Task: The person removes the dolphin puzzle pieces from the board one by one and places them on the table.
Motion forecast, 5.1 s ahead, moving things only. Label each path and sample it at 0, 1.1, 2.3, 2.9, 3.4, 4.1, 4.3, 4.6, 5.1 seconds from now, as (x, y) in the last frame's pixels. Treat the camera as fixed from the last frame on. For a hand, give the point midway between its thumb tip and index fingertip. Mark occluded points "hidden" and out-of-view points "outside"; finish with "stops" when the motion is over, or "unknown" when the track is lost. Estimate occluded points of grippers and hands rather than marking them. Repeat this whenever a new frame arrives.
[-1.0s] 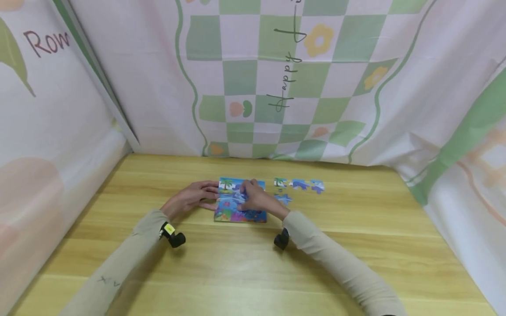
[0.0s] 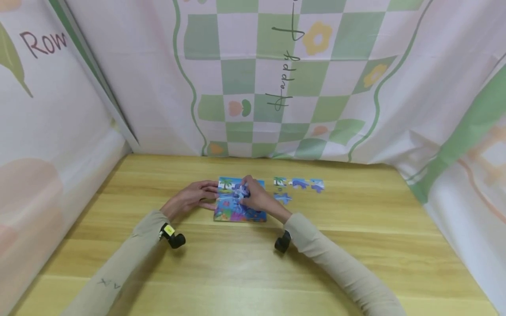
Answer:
blue puzzle piece with dolphin face: (243, 193) (256, 189) (295, 194) (305, 197) (303, 199) stops
right hand: (251, 193) (267, 187) (308, 191) (317, 193) (316, 194) stops

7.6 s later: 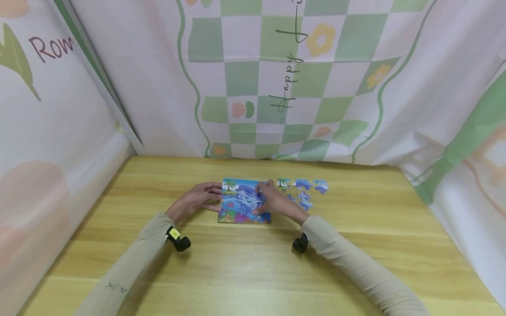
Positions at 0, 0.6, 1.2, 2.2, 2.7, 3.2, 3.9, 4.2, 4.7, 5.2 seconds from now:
blue puzzle piece with dolphin tail: (260, 200) (261, 200) (260, 199) (267, 198) (283, 195) (304, 192) (321, 197) (323, 199) stops
right hand: (264, 203) (264, 202) (266, 199) (278, 194) (295, 193) (319, 189) (338, 194) (340, 196) (342, 200) (339, 200)

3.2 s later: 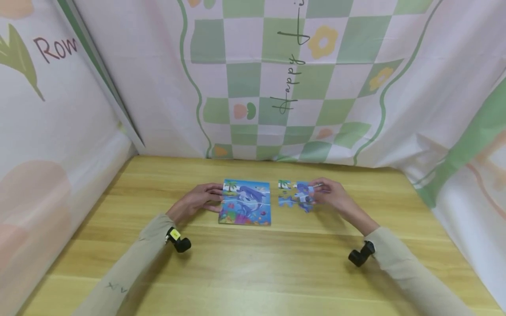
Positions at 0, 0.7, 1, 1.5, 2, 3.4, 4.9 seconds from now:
blue puzzle piece with dolphin tail: (305, 194) (322, 199) (324, 201) stops
right hand: (320, 191) (339, 197) (341, 198) (343, 202) (341, 202) (338, 199) (263, 201)

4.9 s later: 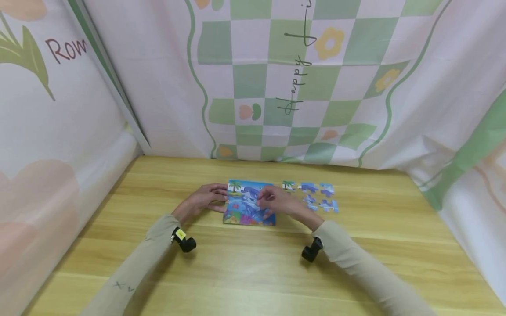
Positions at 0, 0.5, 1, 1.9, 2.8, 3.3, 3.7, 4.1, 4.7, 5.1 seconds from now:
corner puzzle piece with green coral: (232, 215) (232, 215) (232, 215) (232, 215) (231, 214) (230, 214) (230, 213) (234, 208) (241, 208) (247, 206)
right hand: (268, 202) (248, 203) (248, 208) (246, 209) (241, 211) (241, 214) (241, 209) (243, 206) (251, 206) (258, 200)

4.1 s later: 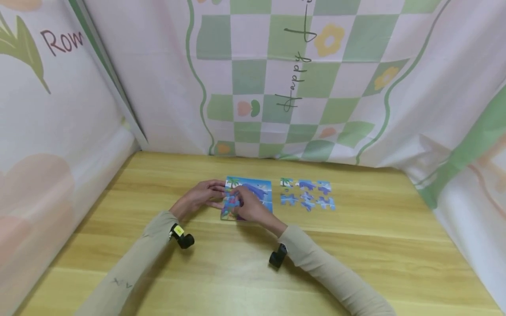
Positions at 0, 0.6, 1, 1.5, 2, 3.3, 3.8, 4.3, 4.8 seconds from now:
corner puzzle piece with green coral: (232, 205) (239, 206) (245, 203) (264, 205) (282, 209) (291, 215) (291, 214) (289, 214) (288, 218)
right hand: (241, 203) (248, 203) (256, 198) (276, 197) (294, 204) (303, 211) stops

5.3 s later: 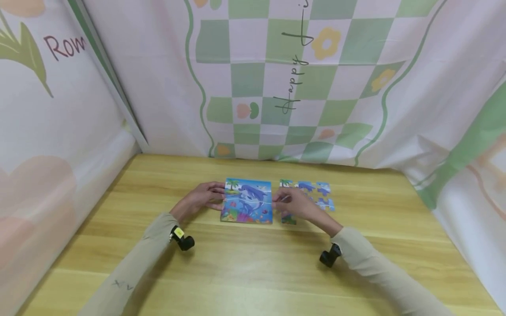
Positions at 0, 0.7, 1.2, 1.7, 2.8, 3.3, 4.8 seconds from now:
puzzle piece with purple coral: (245, 217) (245, 217) (245, 217) (245, 216) (249, 210) (268, 206) (310, 221)
right hand: (283, 205) (254, 203) (252, 210) (252, 209) (259, 204) (282, 202) (325, 216)

